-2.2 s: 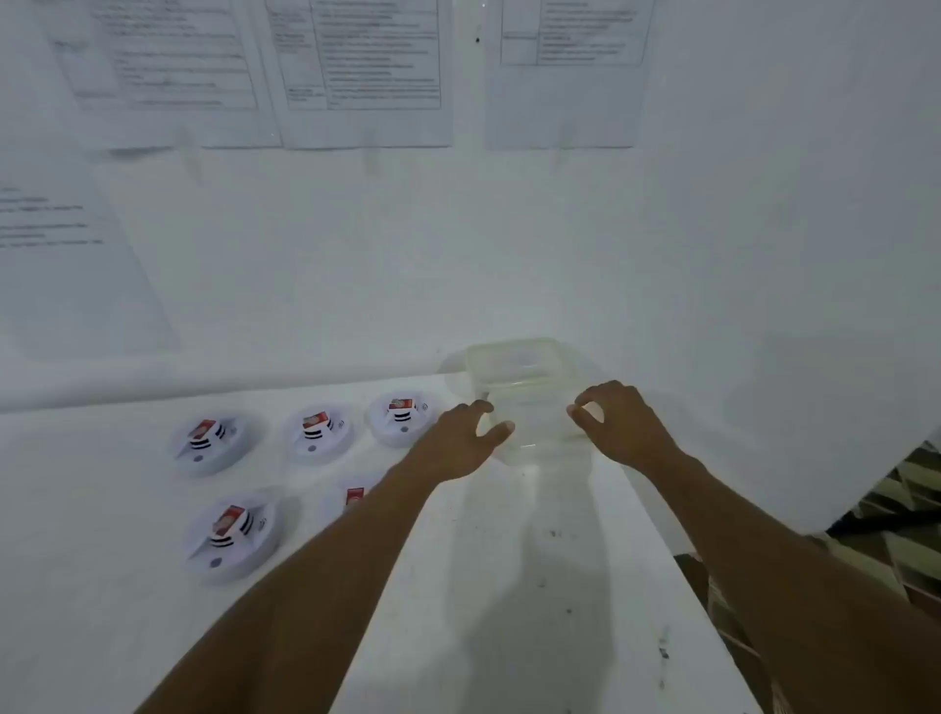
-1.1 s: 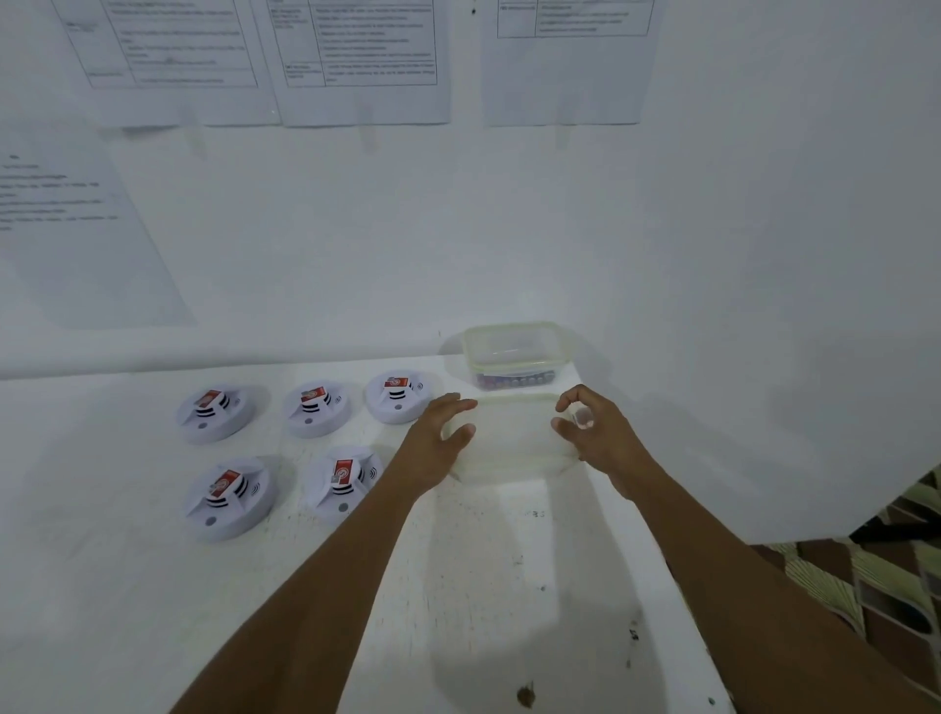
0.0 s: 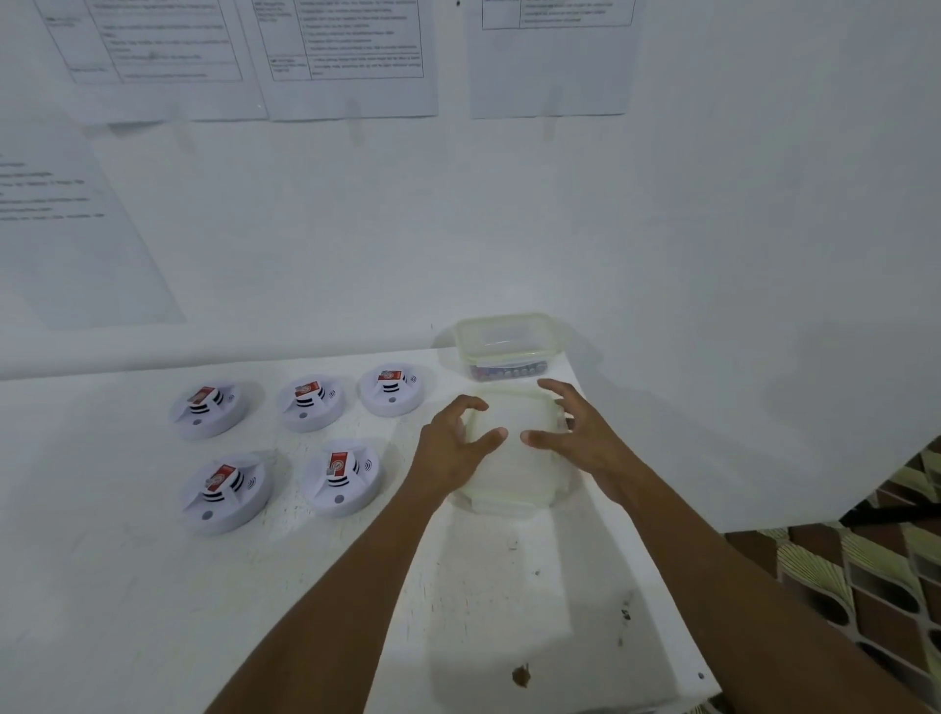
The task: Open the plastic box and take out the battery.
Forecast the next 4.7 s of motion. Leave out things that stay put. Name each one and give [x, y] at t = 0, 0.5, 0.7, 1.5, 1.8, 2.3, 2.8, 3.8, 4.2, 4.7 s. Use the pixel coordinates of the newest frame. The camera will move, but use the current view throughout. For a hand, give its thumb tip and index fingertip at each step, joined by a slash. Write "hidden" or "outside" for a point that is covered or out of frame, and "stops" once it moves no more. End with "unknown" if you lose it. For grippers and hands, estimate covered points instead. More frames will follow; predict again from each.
large clear plastic box: [512, 455] [504, 445] [511, 443] [519, 443] [522, 449] [462, 393] [519, 454] [521, 440] [528, 426] [524, 431]
large clear lid with green seal: [512, 446] [504, 429] [510, 425] [522, 421] [555, 437] [608, 463] [528, 468] [526, 459] stops
left hand: [506, 423]/[490, 406] [462, 437]/[422, 414] [462, 433]/[435, 411] [441, 382]/[454, 387] [500, 472]/[467, 398] [459, 428]/[413, 360] [508, 485]/[465, 403] [498, 457]/[466, 403] [497, 417]/[463, 382] [471, 333]/[461, 324]
right hand: [514, 433]/[534, 382] [534, 433]/[569, 400] [565, 416]/[581, 393] [589, 404]/[602, 373] [617, 428]/[626, 386] [672, 455]/[683, 412] [604, 428]/[598, 405] [585, 429]/[576, 413] [594, 392]/[583, 384] [545, 328]/[542, 325]

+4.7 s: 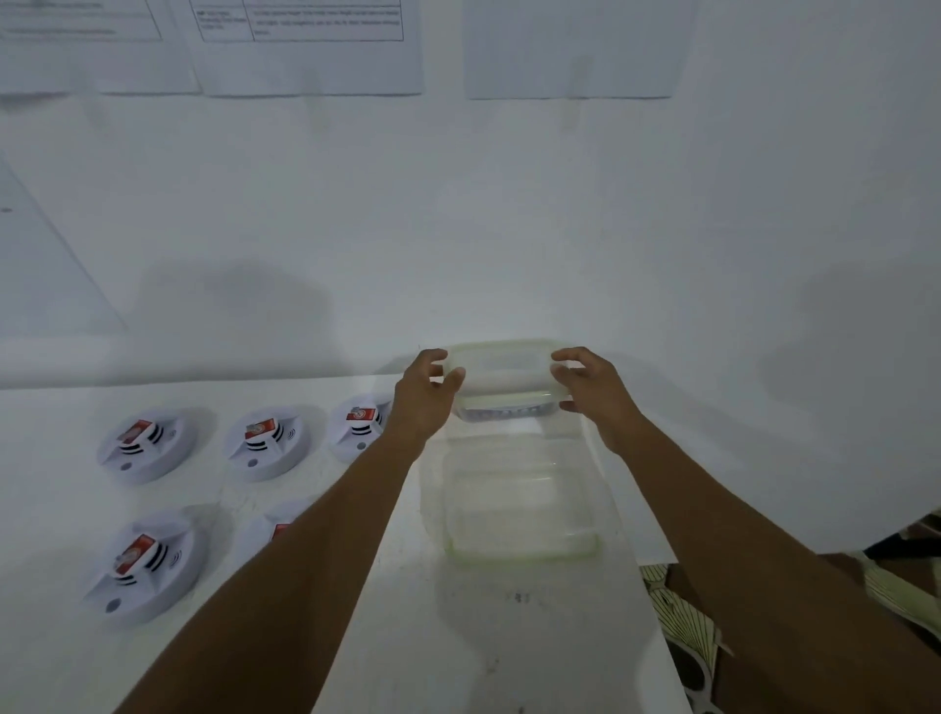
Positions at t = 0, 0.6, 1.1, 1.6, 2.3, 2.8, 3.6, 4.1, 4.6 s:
small clear plastic box of batteries: [503, 387] [505, 390] [497, 388] [502, 392] [500, 393] [507, 399] [509, 405] [502, 398] [450, 361]
small clear lid with green seal: [503, 368] [505, 376] [497, 376] [504, 380] [501, 380] [507, 384] [521, 371] [623, 383] [571, 397]
red AA battery: hidden hidden hidden hidden hidden hidden [461, 410] [460, 406] [409, 377]
red AA battery: hidden hidden hidden hidden hidden hidden [470, 410] [471, 406] [419, 376]
left hand: [461, 369]/[450, 355] [467, 395]/[455, 369] [483, 389]/[454, 357] [493, 366]/[475, 341] [504, 374]/[486, 350] [464, 378]/[432, 354] [455, 352]/[459, 350] [496, 418]/[468, 353] [439, 386]/[405, 326]
right hand: [552, 365]/[548, 360] [548, 386]/[549, 369] [543, 378]/[559, 356] [526, 398]/[528, 367] [508, 372]/[516, 335] [536, 380]/[575, 342] [577, 375]/[590, 328] [681, 386]/[697, 343] [624, 392]/[641, 341]

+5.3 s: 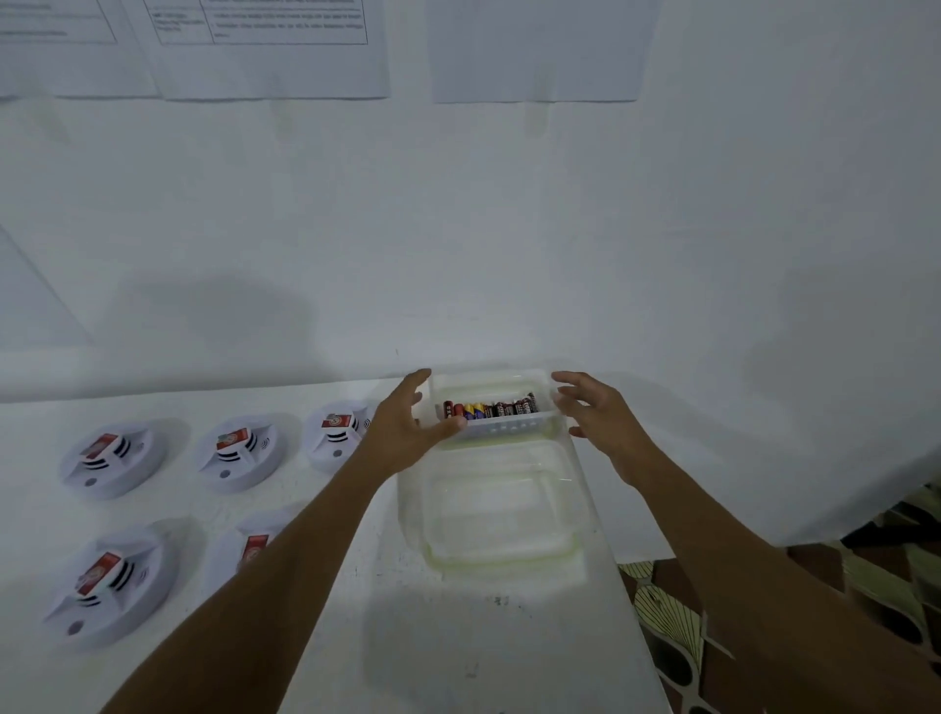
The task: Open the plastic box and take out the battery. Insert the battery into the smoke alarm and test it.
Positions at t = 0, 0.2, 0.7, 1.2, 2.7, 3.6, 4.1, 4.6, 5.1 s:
round white smoke alarm: [256, 555] [256, 555] [256, 555] [256, 555] [254, 578] [277, 551] [280, 538] [281, 536] [274, 530]
white mounting plate: hidden hidden hidden hidden hidden [279, 548] [282, 534] [283, 532] [273, 525]
left hand: [467, 417]/[431, 368] [460, 409]/[428, 366] [460, 402]/[427, 361] [432, 492]/[420, 452] [261, 638]/[239, 531] [263, 649]/[238, 497] [274, 627]/[260, 493] [270, 616]/[259, 493] [250, 610]/[252, 494]
right hand: [555, 392]/[549, 376] [551, 387]/[548, 371] [553, 384]/[547, 367] [569, 472]/[562, 448] [346, 612]/[338, 573] [276, 574]/[295, 532] [273, 564]/[289, 513] [251, 563]/[285, 505] [214, 580]/[274, 480]

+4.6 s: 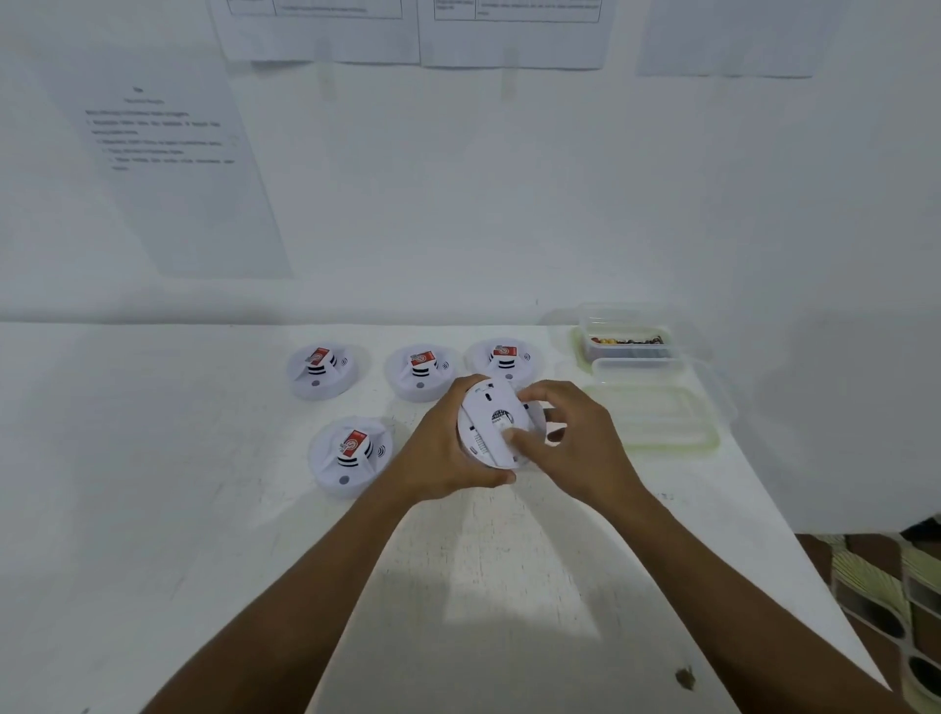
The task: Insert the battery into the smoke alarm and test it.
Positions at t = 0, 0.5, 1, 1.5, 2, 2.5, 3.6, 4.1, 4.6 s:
round white smoke alarm: [500, 424] [496, 419] [497, 421] [496, 420] [436, 413] [486, 425] [501, 417] [532, 408] [540, 407]
white mounting plate: [501, 421] [496, 414] [499, 416] [499, 416] [526, 449] [524, 460] stops
black AA battery: hidden hidden hidden hidden [426, 390] [481, 394] [496, 385] [625, 400] [606, 408]
black AA battery: hidden hidden hidden hidden [430, 404] [484, 407] [499, 402] [537, 393] [546, 393]
left hand: [519, 472]/[497, 384] [510, 463]/[493, 384] [512, 464]/[499, 384] [508, 474]/[495, 389] [452, 471]/[431, 374] [499, 467]/[498, 378] [519, 460]/[505, 378] [545, 463]/[530, 366] [560, 460]/[542, 363]
right hand: [501, 432]/[517, 395] [476, 441]/[504, 377] [480, 441]/[509, 375] [482, 440]/[500, 374] [550, 431]/[524, 386] [473, 400]/[480, 353] [492, 387]/[491, 377] [621, 383]/[625, 382] [614, 371]/[602, 370]

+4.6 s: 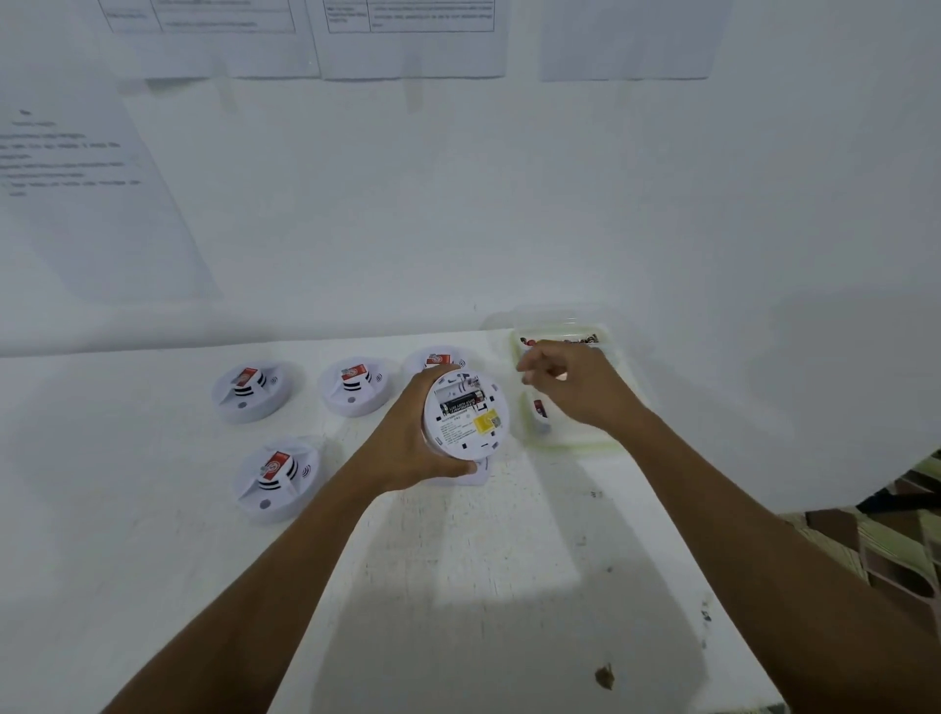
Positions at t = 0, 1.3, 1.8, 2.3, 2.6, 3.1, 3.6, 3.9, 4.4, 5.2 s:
round white smoke alarm: [466, 415] [481, 409] [486, 398] [489, 371] [480, 362] [486, 364] [484, 367] [481, 358] [473, 352] [470, 352]
black AA battery: [462, 402] [514, 374] [551, 411] stops
red AA battery: hidden hidden [524, 339] [524, 339] [524, 340] [520, 315] [479, 361] [475, 350] [469, 340] [465, 341]
left hand: [480, 468]/[462, 371] [497, 454]/[482, 372] [501, 448]/[479, 358] [504, 414]/[479, 336] [498, 403]/[472, 327] [502, 407]/[475, 333] [515, 395]/[486, 343] [511, 389]/[477, 327] [490, 395]/[470, 320] [491, 393]/[468, 320]
right hand: [534, 375]/[521, 374] [527, 359]/[534, 356] [564, 410]/[556, 403] [547, 326]/[539, 324] [532, 341]/[527, 342] [528, 303]/[533, 298] [496, 350]/[497, 350] [494, 357]/[488, 346] [541, 333]/[533, 329] [531, 324]/[530, 319]

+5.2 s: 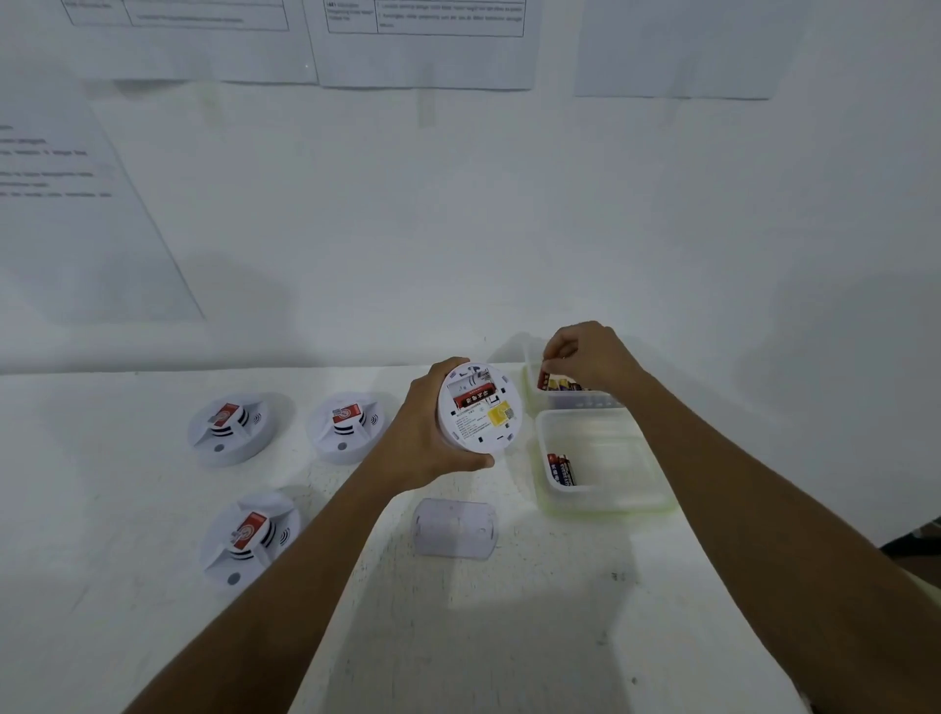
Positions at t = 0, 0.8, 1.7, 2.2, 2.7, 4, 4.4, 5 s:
round white smoke alarm: [479, 408] [469, 462] [355, 540] [383, 563] [397, 550] [376, 546] [412, 552] [429, 513]
white mounting plate: [454, 529] [454, 529] [465, 517] [410, 515] [416, 519] [406, 515] hidden hidden
red AA battery: [473, 395] [461, 443] [348, 522] [389, 550] hidden hidden hidden hidden
red AA battery: [545, 375] [469, 422] [345, 503] hidden hidden hidden hidden hidden
left hand: [502, 459]/[479, 369] [501, 508]/[492, 420] [375, 614]/[351, 492] [412, 640]/[386, 510] [421, 622]/[391, 505] [429, 618]/[391, 488] [401, 554]/[394, 485] [412, 519]/[408, 477]
right hand: [548, 367]/[548, 361] [444, 438]/[467, 380] [463, 554]/[450, 508] [424, 536]/[407, 507] [375, 567]/[400, 502] [362, 558]/[377, 512] [442, 488]/[442, 472] [432, 544]/[452, 473]

